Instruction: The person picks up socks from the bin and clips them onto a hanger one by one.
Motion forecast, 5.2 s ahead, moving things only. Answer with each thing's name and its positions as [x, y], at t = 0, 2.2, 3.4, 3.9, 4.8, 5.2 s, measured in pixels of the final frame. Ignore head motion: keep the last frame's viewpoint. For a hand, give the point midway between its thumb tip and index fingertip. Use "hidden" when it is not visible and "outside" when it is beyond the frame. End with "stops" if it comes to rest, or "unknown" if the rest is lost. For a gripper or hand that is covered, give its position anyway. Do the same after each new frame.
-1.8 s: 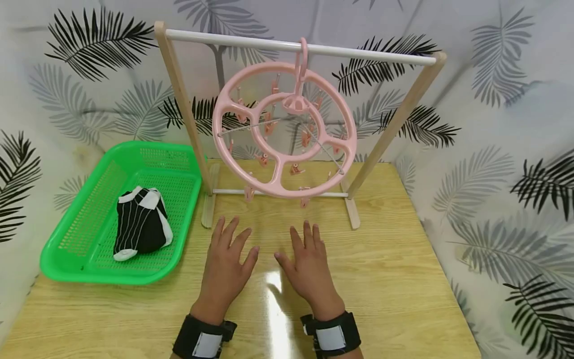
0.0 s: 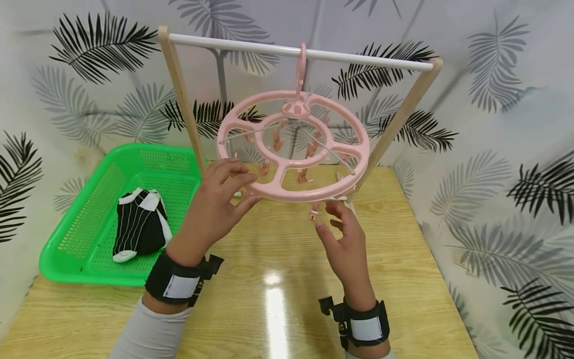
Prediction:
black sock with white pinstripes: [139, 223] hidden [168, 205] [244, 238] [278, 245] [275, 252]
right hand: [319, 208] [301, 214] [302, 215] [302, 215] [299, 217] [297, 217]

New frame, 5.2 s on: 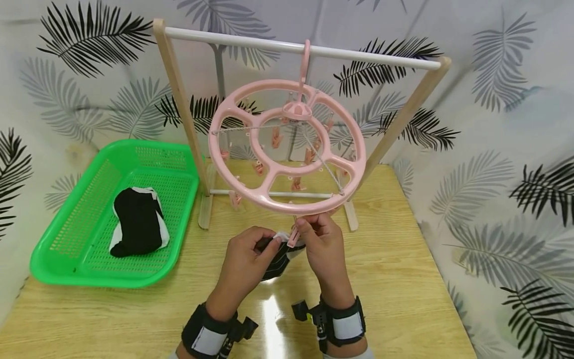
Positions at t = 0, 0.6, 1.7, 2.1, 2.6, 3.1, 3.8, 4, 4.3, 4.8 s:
black sock with white pinstripes: [279, 257] [272, 252] [261, 240] stops
left hand: [282, 235] [276, 234] [278, 205] [276, 204] [271, 202] [266, 202] [260, 199] [256, 199] [252, 198] [250, 198]
right hand: [298, 218] [293, 218] [291, 219] [291, 219] [291, 220] [318, 221] [328, 206] [323, 201] [317, 202] [307, 213]

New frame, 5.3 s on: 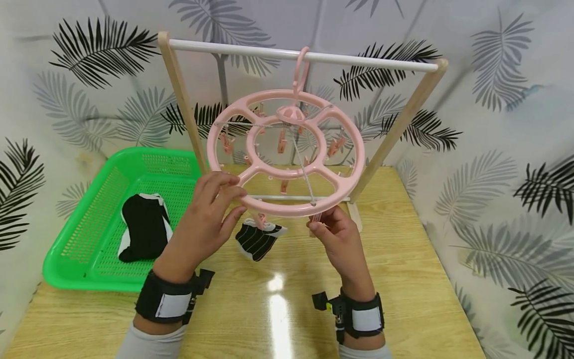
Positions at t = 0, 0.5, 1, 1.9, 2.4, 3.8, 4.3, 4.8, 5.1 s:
pink round clip hanger: [286, 152] [287, 152] [305, 146] [295, 146] [313, 145] [305, 145] [303, 146] [307, 146] [301, 147]
plain black sock: [144, 228] [144, 228] [144, 228] [148, 229] [152, 227] [161, 224] [199, 237] [257, 263] [275, 256]
left hand: [250, 201] [250, 201] [218, 196] [149, 193] [151, 197] [165, 205] [216, 227] [256, 238] [275, 241]

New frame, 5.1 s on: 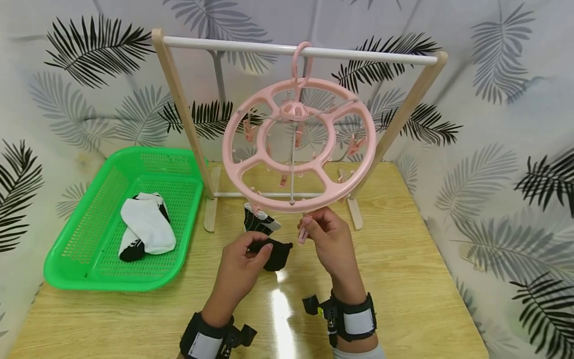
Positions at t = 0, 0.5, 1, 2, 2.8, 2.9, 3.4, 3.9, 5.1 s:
plain black sock: [274, 254] [292, 257] [294, 252] [292, 252] [288, 256] [288, 256] [291, 253] [269, 235] [269, 235]
left hand: [274, 239] [289, 239] [289, 236] [280, 232] [276, 206] [279, 205] [279, 206] [274, 206] [261, 203]
right hand: [303, 216] [302, 217] [299, 220] [293, 223] [293, 222] [292, 222] [289, 222] [295, 219] [326, 202]

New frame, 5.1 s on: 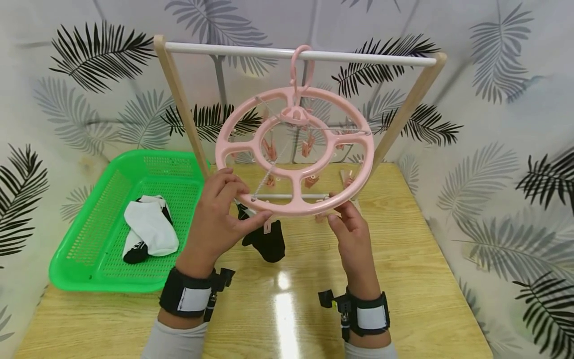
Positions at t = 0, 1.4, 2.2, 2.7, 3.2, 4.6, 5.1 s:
pink round clip hanger: [294, 149] [287, 148] [305, 144] stops
plain white sock: [152, 227] [152, 227] [152, 227] [152, 227] [157, 227] [179, 194] [222, 236]
left hand: [263, 204] [256, 203] [229, 195] [170, 186] [151, 202] [181, 189] [226, 226]
right hand: [327, 202] [309, 215] stops

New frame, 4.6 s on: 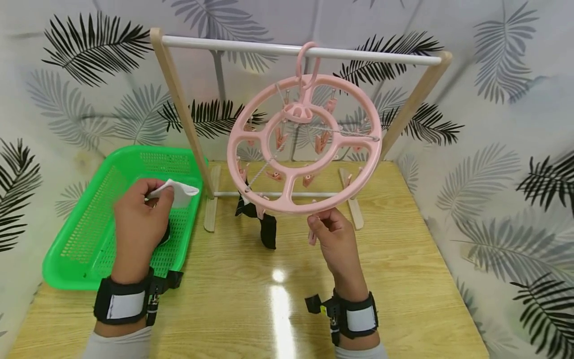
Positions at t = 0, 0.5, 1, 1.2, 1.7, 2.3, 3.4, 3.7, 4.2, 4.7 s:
plain white sock: [178, 194] [223, 239] [271, 257] [282, 262] [292, 260] [304, 255] [298, 252] [299, 252] [295, 254] [291, 250]
left hand: [179, 186] [225, 225] [268, 238] [278, 241] [288, 240] [297, 237] [278, 224] [283, 211] [292, 207] [287, 208]
right hand: [308, 215] [309, 216] [310, 218] [309, 218] [307, 218] [307, 219] [302, 222] [302, 222] [301, 222] [297, 222]

